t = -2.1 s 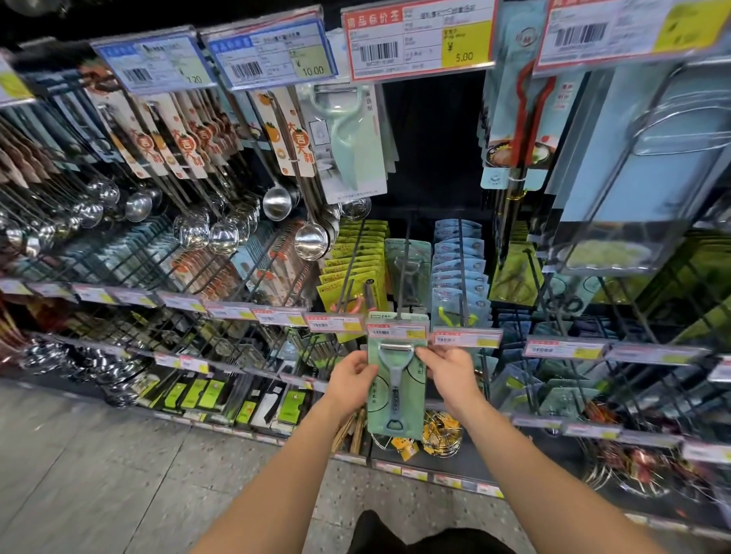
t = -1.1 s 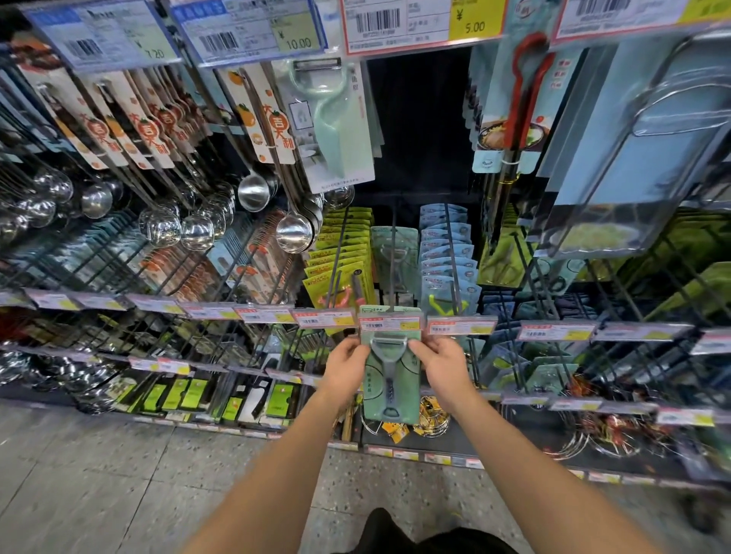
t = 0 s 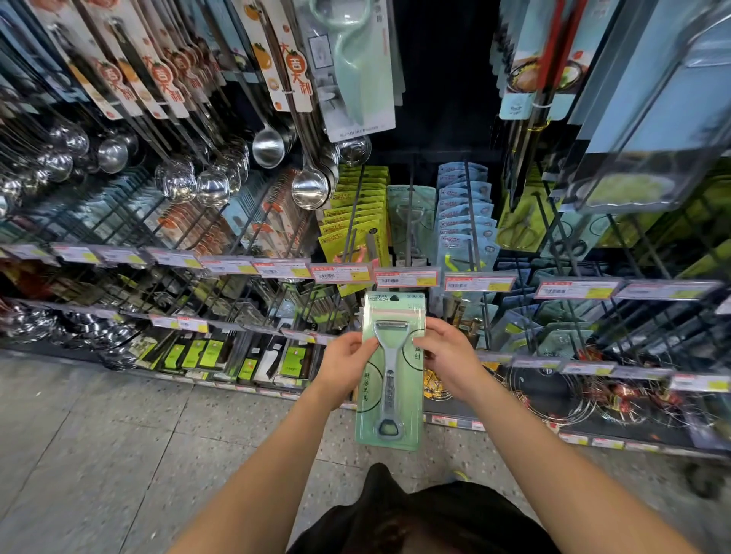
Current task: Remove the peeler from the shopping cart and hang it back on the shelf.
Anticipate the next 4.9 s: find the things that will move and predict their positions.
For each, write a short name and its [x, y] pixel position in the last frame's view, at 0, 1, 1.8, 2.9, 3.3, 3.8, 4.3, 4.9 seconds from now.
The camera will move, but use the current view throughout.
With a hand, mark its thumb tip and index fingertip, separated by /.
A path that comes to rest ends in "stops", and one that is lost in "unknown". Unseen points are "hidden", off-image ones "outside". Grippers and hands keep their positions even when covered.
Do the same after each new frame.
gray peeler in green package: [391, 370] [396, 371] [407, 374] [407, 362] [407, 358] [414, 341] [414, 323] [416, 300]
left hand: [378, 337]/[377, 344] [381, 339]/[379, 351] [385, 339]/[394, 342] [399, 351]/[392, 362] [395, 356]/[395, 358] [401, 341]/[397, 343] [401, 327]/[396, 332] [397, 309]/[383, 309]
right hand: [411, 343]/[405, 325] [414, 336]/[411, 332] [420, 329]/[424, 337] [412, 350]/[414, 350] [415, 353]/[415, 348] [420, 339]/[423, 339] [419, 325]/[422, 325] [419, 298]/[426, 301]

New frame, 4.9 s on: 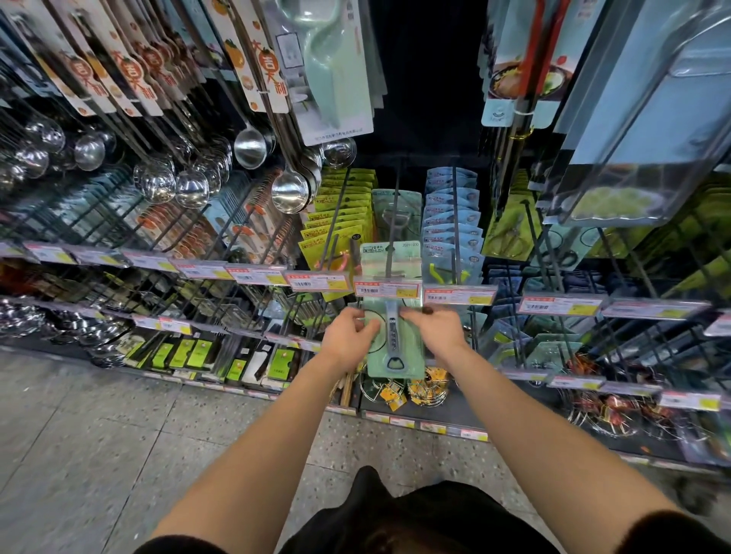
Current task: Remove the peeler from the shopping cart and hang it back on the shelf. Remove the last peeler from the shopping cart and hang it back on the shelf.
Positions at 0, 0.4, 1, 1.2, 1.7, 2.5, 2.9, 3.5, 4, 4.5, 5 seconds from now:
gray peeler in green package: [392, 313] [393, 261] stops
left hand: [377, 319]/[364, 318] [370, 331]/[365, 323] [476, 413]/[483, 391] [590, 489]/[602, 457] outside outside outside outside outside outside outside
right hand: [400, 308]/[408, 311] [411, 304]/[416, 305] [499, 440]/[508, 420] [629, 538]/[642, 514] outside outside outside outside outside outside outside

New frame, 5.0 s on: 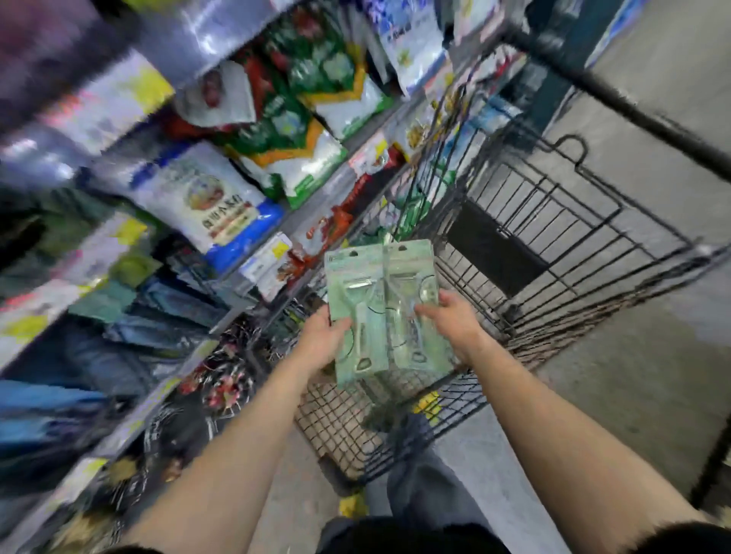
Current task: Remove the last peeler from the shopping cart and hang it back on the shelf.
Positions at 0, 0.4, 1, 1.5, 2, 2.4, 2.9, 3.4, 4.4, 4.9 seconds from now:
gray peeler in green package: [413, 306] [328, 401] outside outside outside outside outside outside outside outside
mint peeler in green package: [358, 313] [236, 404] outside outside hidden outside outside outside outside outside
left hand: [351, 319]/[348, 312] [224, 404]/[228, 391] outside outside unknown
right hand: [413, 308]/[417, 300] [345, 386]/[339, 378] outside outside outside outside outside outside outside outside

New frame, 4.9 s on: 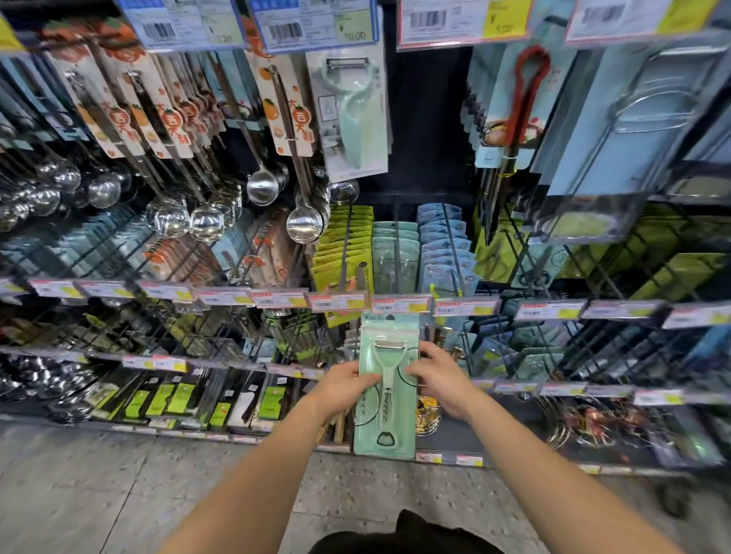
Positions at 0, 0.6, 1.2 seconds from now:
mint peeler in green package: [387, 386] [395, 356] [398, 280]
left hand: [382, 375]/[386, 377] [385, 351]/[387, 347] [373, 347]/[357, 342]
right hand: [404, 370]/[399, 353] [414, 341]/[412, 330] [416, 315]/[423, 319]

